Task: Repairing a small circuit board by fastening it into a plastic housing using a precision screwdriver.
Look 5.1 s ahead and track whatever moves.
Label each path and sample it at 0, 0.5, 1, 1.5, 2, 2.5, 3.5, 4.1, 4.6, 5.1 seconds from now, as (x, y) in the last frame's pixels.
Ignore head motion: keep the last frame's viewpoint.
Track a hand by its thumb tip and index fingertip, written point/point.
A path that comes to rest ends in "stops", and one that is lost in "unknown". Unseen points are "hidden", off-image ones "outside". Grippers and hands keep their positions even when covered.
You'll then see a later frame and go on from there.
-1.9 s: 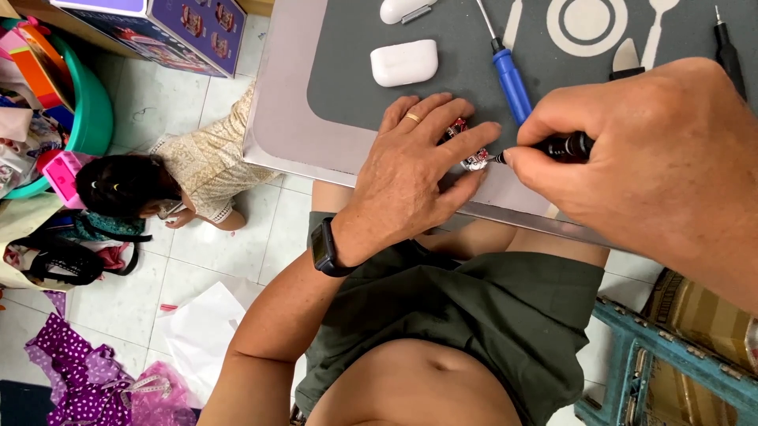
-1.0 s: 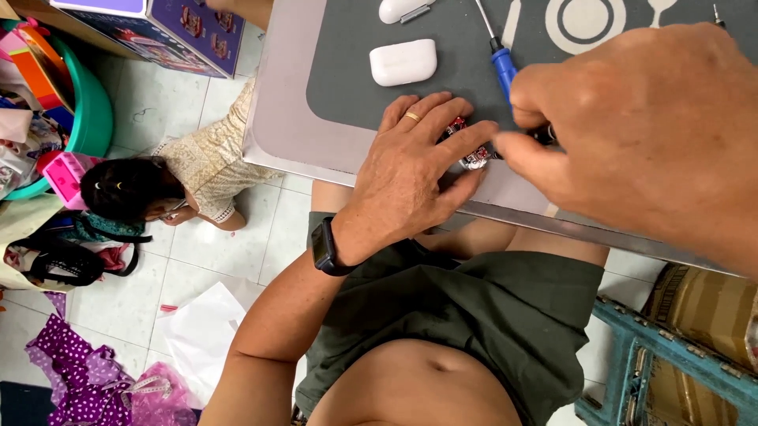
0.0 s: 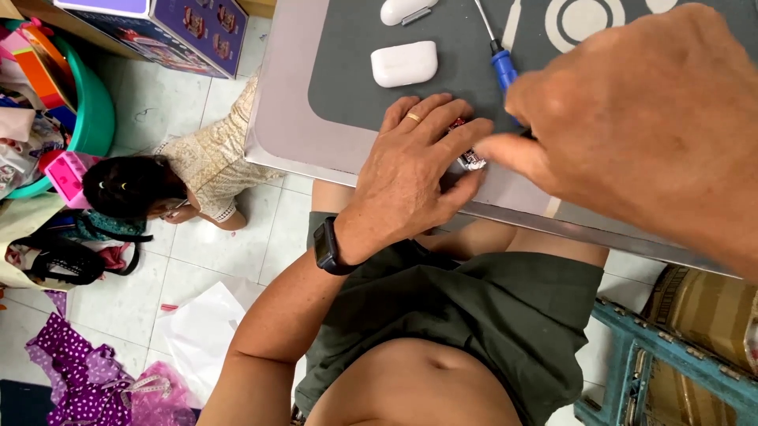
black precision screwdriver: (527, 134) (522, 139) (516, 145) (511, 150) (510, 152) (523, 143) (529, 144) (516, 144) (503, 153) (492, 153)
left hand: (477, 167)/(487, 128) (476, 165)/(487, 128) (478, 163)/(487, 126) (477, 164)/(486, 126) (480, 167)/(488, 126) (472, 165)/(482, 126) (475, 166)/(483, 113) (474, 166)/(485, 115) stops
right hand: (491, 141)/(569, 133) (493, 141)/(568, 147) (502, 157)/(558, 144) (521, 150)/(533, 144) (495, 170)/(578, 156) (500, 161)/(561, 134) (515, 167)/(558, 131) (517, 156)/(573, 135) (519, 156)/(542, 134) (513, 157)/(556, 155)

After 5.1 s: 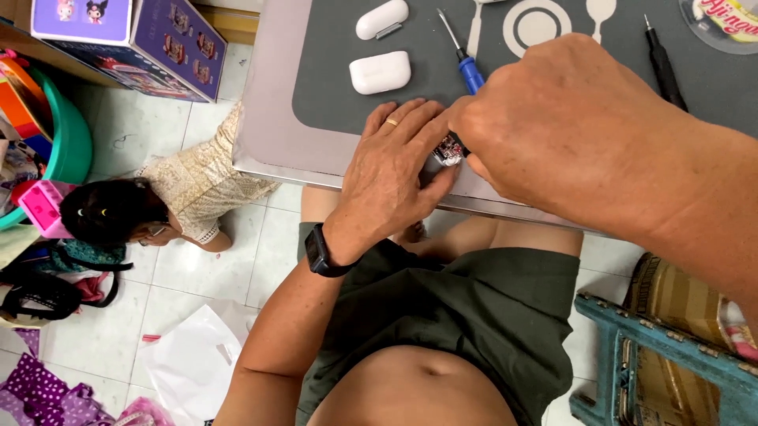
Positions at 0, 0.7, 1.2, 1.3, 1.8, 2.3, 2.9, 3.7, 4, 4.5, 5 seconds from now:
black precision screwdriver: (463, 149) (637, 105) (620, 136) (620, 135) (613, 136) (615, 141) (612, 139) (555, 155) (561, 183) (556, 174) (500, 154)
white plastic housing with red circuit board: (448, 148) (426, 139) (423, 139) (420, 141) (400, 133) (406, 137) (411, 141) (451, 149) stops
left hand: (446, 161)/(458, 114) (420, 155)/(440, 103) (427, 151)/(431, 102) (426, 155)/(427, 105) (416, 164)/(394, 96) (419, 167)/(395, 91) (420, 167)/(399, 91) (454, 167)/(465, 104) stops
right hand: (482, 151)/(518, 146) (645, 134)/(633, 145) (637, 166)/(641, 145) (637, 165)/(632, 152) (623, 164)/(604, 170) (622, 155)/(631, 139) (621, 153)/(628, 140) (562, 151)/(575, 157) (543, 166)/(557, 174) (534, 158)/(547, 171) (511, 168)/(520, 163)

